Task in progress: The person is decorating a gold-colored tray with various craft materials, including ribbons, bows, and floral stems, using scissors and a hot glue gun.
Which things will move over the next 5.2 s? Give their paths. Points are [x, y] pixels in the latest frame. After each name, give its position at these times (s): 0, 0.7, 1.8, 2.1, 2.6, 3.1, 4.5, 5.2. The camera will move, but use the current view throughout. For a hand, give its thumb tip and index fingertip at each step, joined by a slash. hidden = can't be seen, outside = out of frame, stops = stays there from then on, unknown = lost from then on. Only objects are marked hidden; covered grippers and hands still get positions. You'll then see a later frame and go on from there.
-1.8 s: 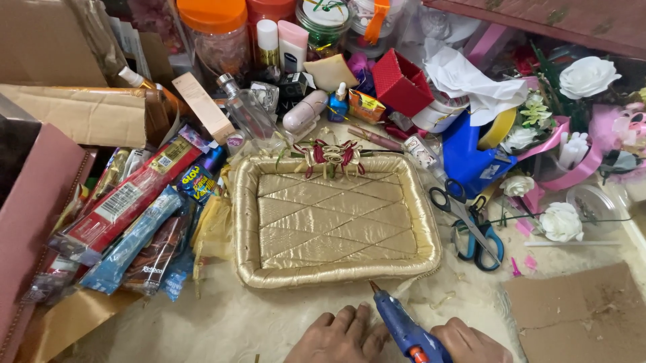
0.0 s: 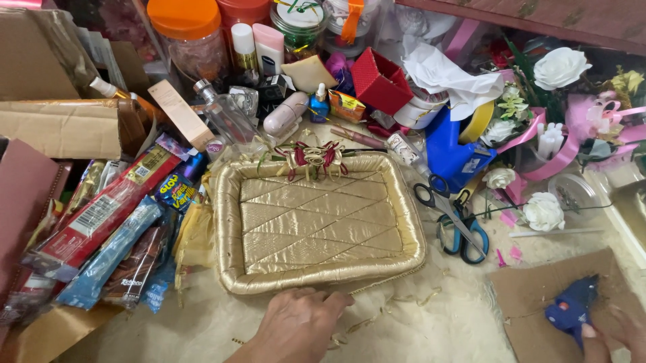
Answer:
blue hot glue gun: [573, 308] [570, 305] [560, 303] stops
black-handled scissors: [446, 206] [446, 206] [442, 212] [508, 208] [442, 266] [454, 267] [428, 253] [409, 259]
thin gold beaded trim: [365, 288] [359, 284] [357, 282] stops
left hand: [324, 323]/[345, 300] [321, 313]/[341, 289] [317, 308]/[339, 287] [321, 308]/[336, 290] [321, 307]/[339, 288] [323, 306]/[339, 287] [326, 303]/[344, 283] [327, 299]/[343, 282]
right hand: [579, 327]/[605, 310] [549, 307]/[558, 285] [455, 236]/[454, 208] [483, 236]/[479, 232] [414, 278]/[411, 272] [417, 277]/[414, 272] [397, 264]/[392, 261] [381, 269]/[377, 268]

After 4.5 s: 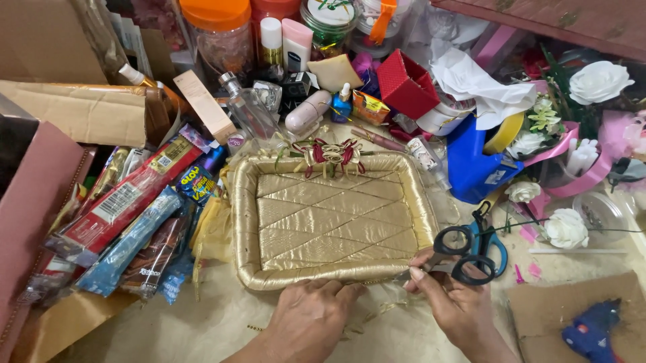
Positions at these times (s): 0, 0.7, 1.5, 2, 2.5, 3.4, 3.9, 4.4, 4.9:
black-handled scissors: [449, 261] [430, 266] [442, 261] [429, 273] [431, 269] [427, 273] [429, 271] [427, 271] [434, 268]
left hand: [341, 304]/[360, 285] [342, 300]/[359, 284] [341, 302]/[357, 283] [344, 299]/[358, 284] [367, 284]/[365, 262] [373, 277]/[368, 271] [362, 291]/[363, 255] [342, 270]/[348, 266] [345, 278]/[350, 266]
right hand: [417, 270]/[412, 267] [401, 274]/[396, 273] [408, 271]/[405, 267] [402, 279]/[399, 273] [404, 277]/[400, 269] stops

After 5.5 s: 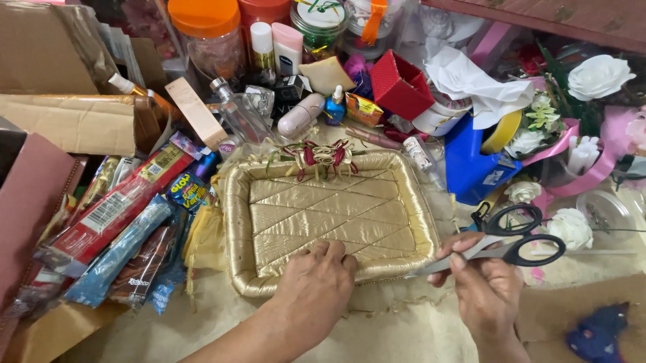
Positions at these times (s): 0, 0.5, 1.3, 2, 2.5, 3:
black-handled scissors: [485, 249] [451, 259] [478, 272] [487, 298] [447, 313] [413, 299]
left hand: [328, 286]/[342, 274] [336, 278]/[346, 277] [395, 302]/[395, 293] [387, 299]/[399, 291] [381, 266]/[377, 271] [416, 327]/[431, 311]
right hand: [454, 261]/[452, 252] [420, 269]/[418, 265] [460, 282]/[450, 275] [484, 314]/[467, 290] [473, 343]/[458, 317] [426, 323]/[422, 331]

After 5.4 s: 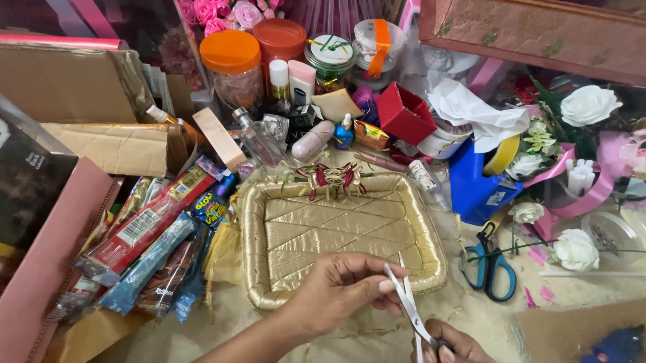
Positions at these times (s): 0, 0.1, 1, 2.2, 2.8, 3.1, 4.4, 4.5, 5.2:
black-handled scissors: [416, 321] [415, 319] [394, 305] [393, 305] [399, 305] [393, 304] stops
left hand: [393, 283]/[407, 276] [391, 275]/[397, 275] [378, 259]/[393, 265] [375, 256]/[388, 261] [381, 260]/[393, 255] [372, 255]/[387, 261] [363, 257]/[369, 261] stops

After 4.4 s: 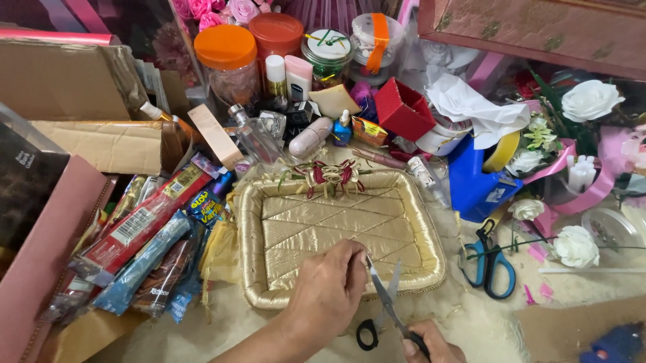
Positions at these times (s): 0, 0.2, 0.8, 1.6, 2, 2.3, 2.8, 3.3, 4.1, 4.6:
black-handled scissors: [389, 306] [389, 304] [388, 302] [399, 322] [401, 312] [400, 311] [398, 306] [394, 305] [413, 322] [414, 333]
left hand: [360, 256]/[367, 260] [363, 255]/[369, 258] [361, 257]/[370, 256] [368, 246]/[378, 253] [377, 256]/[378, 262] [365, 250]/[371, 258] [374, 256]/[377, 271] [367, 256]/[375, 275] [407, 321]/[438, 302] [432, 353]/[451, 335]
right hand: [406, 335]/[406, 341] [406, 332]/[406, 338] [408, 343]/[404, 339] [423, 349]/[414, 355] [419, 337]/[415, 347] [418, 333]/[415, 347] [412, 331]/[413, 344] [413, 335]/[412, 343] [428, 348]/[419, 343] [414, 361]/[396, 331]

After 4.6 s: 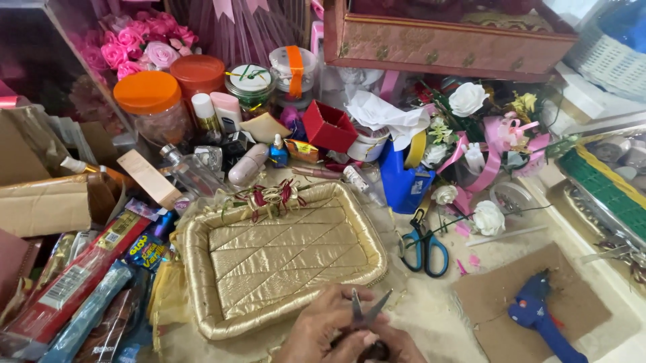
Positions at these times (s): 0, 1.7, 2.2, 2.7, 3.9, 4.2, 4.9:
black-handled scissors: [361, 325] [424, 235] stops
green floral stem: hidden [492, 42] [396, 213] [365, 252] [400, 230] [445, 247] [399, 264]
thin gold beaded trim: [278, 336] [278, 336] [278, 336] [278, 336] [320, 309] [329, 303] [309, 316]
right hand: [373, 352]/[354, 330] outside [429, 136]/[409, 152] [371, 225]/[362, 246] [411, 220]/[395, 230] [444, 242]/[431, 252] [395, 265]/[385, 268]

